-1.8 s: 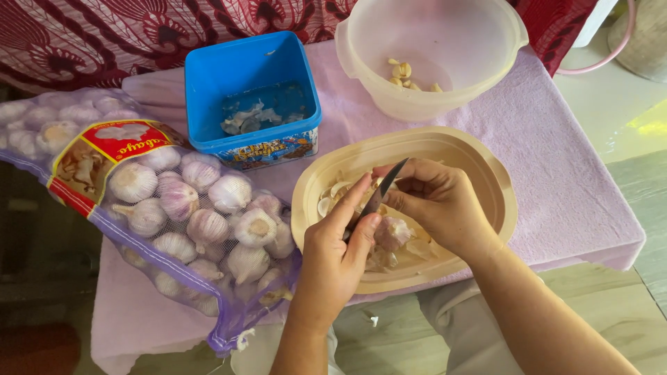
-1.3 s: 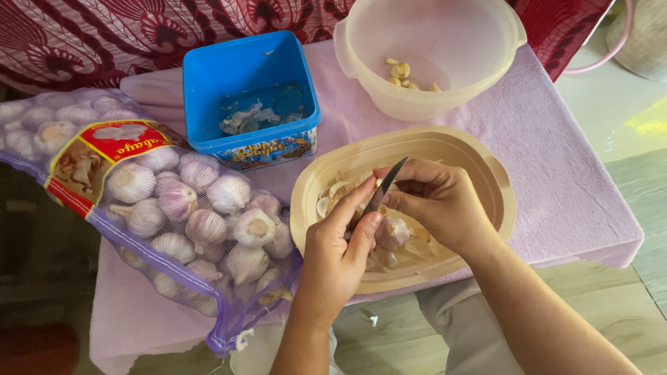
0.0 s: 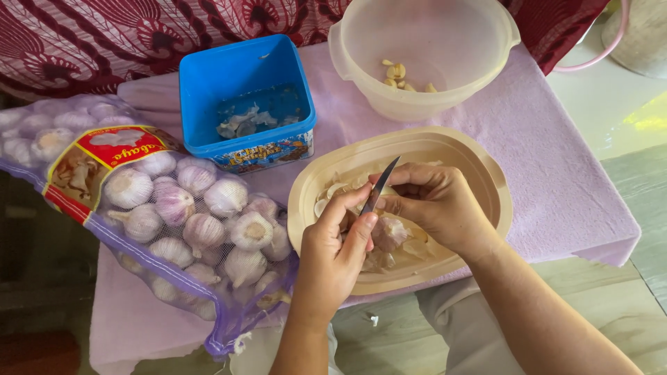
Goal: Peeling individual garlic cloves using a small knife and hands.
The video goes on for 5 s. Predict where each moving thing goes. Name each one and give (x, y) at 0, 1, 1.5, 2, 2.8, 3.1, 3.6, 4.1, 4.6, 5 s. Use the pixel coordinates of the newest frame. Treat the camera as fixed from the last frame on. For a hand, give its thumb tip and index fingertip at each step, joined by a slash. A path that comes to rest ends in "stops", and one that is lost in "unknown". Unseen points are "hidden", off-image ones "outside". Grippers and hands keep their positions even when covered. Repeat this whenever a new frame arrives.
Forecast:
small knife with dark green handle: (365, 211) (348, 214) (329, 209) (358, 216) (343, 209) (336, 206) (331, 205) (325, 201) stops
garlic clove: (375, 186) (385, 183) (389, 167) (407, 159) (428, 82) (399, 72) stops
left hand: (370, 217)/(374, 189) (350, 205)/(352, 181) (330, 207)/(330, 180) (357, 232)/(363, 204) (347, 215)/(350, 190) (337, 209)/(340, 184) (336, 210)/(334, 188) (327, 207)/(325, 181) stops
right hand: (378, 203)/(370, 182) (385, 184)/(373, 168) (409, 163)/(390, 149) (413, 164)/(408, 138) (457, 94)/(438, 81) (399, 142)/(399, 112) (371, 216)/(370, 204) (356, 212)/(351, 206) (341, 214)/(338, 212) (341, 227)/(347, 223)

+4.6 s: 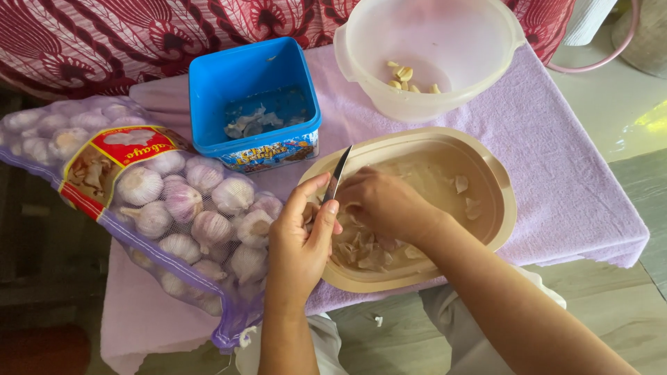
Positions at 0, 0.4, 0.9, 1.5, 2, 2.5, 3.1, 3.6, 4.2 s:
small knife with dark green handle: (328, 198) (331, 198) (328, 200) (335, 210) (338, 210) (328, 208) (361, 206) (366, 209) (366, 210)
garlic clove: hidden hidden hidden (357, 200) (356, 203) (374, 192) (388, 172) (381, 172) (379, 174)
left hand: (330, 203)/(329, 177) (333, 202)/(332, 176) (333, 204)/(328, 179) (353, 210)/(351, 202) (349, 208)/(346, 208) (339, 207)/(335, 209) (365, 217)/(360, 185) (371, 219)/(372, 187) (370, 218)/(370, 183)
right hand: (346, 213)/(344, 211) (347, 226)/(353, 222) (357, 231)/(356, 217) (357, 219)/(352, 179) (356, 220)/(355, 186) (375, 201)/(378, 188) (385, 174)/(370, 175) stops

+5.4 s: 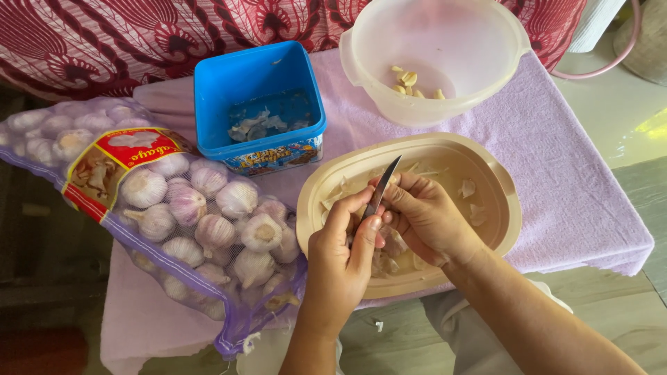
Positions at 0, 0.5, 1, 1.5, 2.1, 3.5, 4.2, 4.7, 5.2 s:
left hand: (375, 220)/(374, 193) (377, 221)/(377, 196) (373, 214)/(377, 198) (370, 209)/(371, 192) (359, 209)/(365, 193) (369, 210)/(373, 184) (372, 215)/(365, 180) (378, 215)/(377, 182) (376, 213)/(377, 180)
right hand: (384, 187)/(372, 187) (384, 188)/(372, 190) (382, 185)/(373, 196) (374, 202)/(374, 188) (383, 185)/(378, 176) (379, 191)/(374, 175) (380, 192)/(373, 169) stops

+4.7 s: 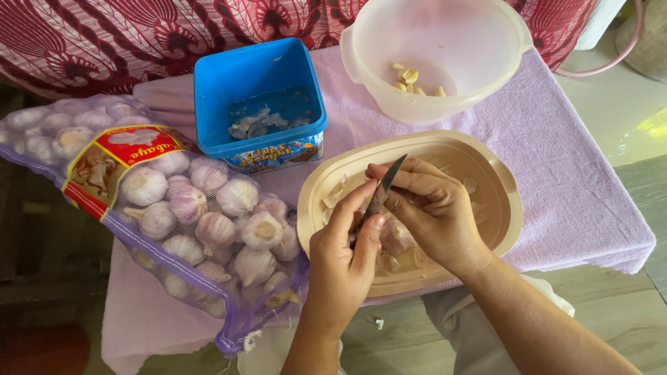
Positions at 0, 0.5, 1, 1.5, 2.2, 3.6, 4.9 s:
small knife with dark green handle: (370, 210) (371, 208) (374, 215) (353, 212) (371, 215) (346, 210) (374, 213)
garlic clove: (384, 181) (387, 181) (389, 181) (394, 170) (387, 181) (441, 91) hidden
left hand: (377, 218)/(375, 184) (375, 216)/(376, 182) (372, 213)/(382, 182) (351, 209)/(356, 178) (370, 218)/(378, 180) (346, 206)/(349, 169) (376, 220)/(372, 178)
right hand: (379, 197)/(372, 169) (378, 194)/(370, 169) (387, 189)/(380, 175) (402, 177)/(396, 160) (395, 191)/(395, 175) (414, 130)/(412, 107) (394, 180)/(381, 163)

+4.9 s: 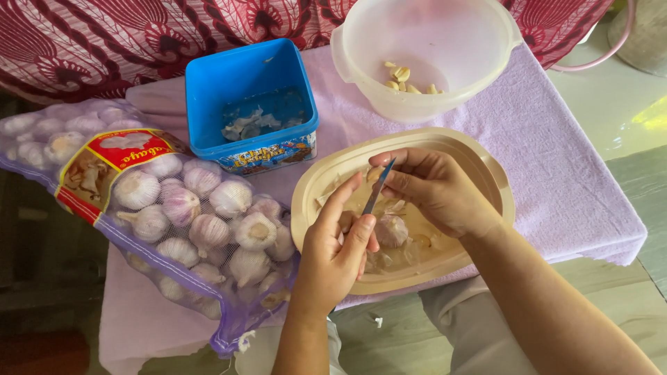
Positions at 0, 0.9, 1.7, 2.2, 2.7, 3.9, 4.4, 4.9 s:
small knife with dark green handle: (367, 211) (366, 206) (362, 210) (365, 210) (341, 207) (362, 206) (359, 209) (364, 210)
garlic clove: (375, 174) (372, 179) (375, 184) (375, 183) (374, 192) (374, 178) (372, 181) (379, 178)
left hand: (369, 218)/(364, 177) (371, 214)/(370, 180) (359, 206)/(365, 178) (364, 209)/(369, 181) (338, 203)/(339, 174) (365, 209)/(364, 170) (358, 209)/(362, 171) (363, 210)/(368, 174)
right hand: (386, 178)/(373, 162) (383, 186)/(373, 172) (370, 190)/(375, 170) (381, 184)/(370, 164) (380, 198)/(371, 177) (377, 187)/(374, 173) (384, 181)/(374, 166) (378, 184)/(374, 166)

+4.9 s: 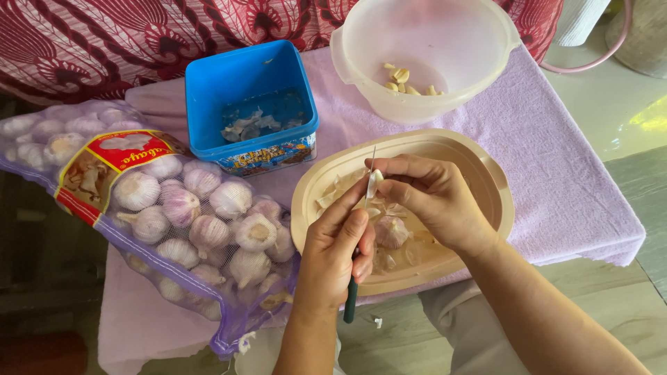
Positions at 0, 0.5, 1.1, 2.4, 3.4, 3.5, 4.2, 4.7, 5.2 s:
small knife with dark green handle: (363, 211) (366, 210) (358, 210) (362, 209) (348, 208) (342, 207) (334, 205) (328, 203) (328, 202)
garlic clove: (377, 179) (378, 181) (373, 178) (399, 153) (415, 76) stops
left hand: (361, 211)/(366, 175) (369, 212)/(367, 174) (357, 209)/(361, 175) (364, 212)/(371, 195) (350, 212)/(355, 195) (342, 210)/(349, 193) (334, 210)/(339, 187) (330, 208)/(332, 185) (329, 206)/(331, 184)
right hand: (376, 185)/(372, 167) (374, 192)/(376, 170) (382, 178)/(369, 166) (411, 148)/(405, 143) (388, 200)/(385, 192) (383, 195)/(383, 191) (350, 236)/(345, 208) (355, 243)/(356, 242) (332, 256)/(338, 242)

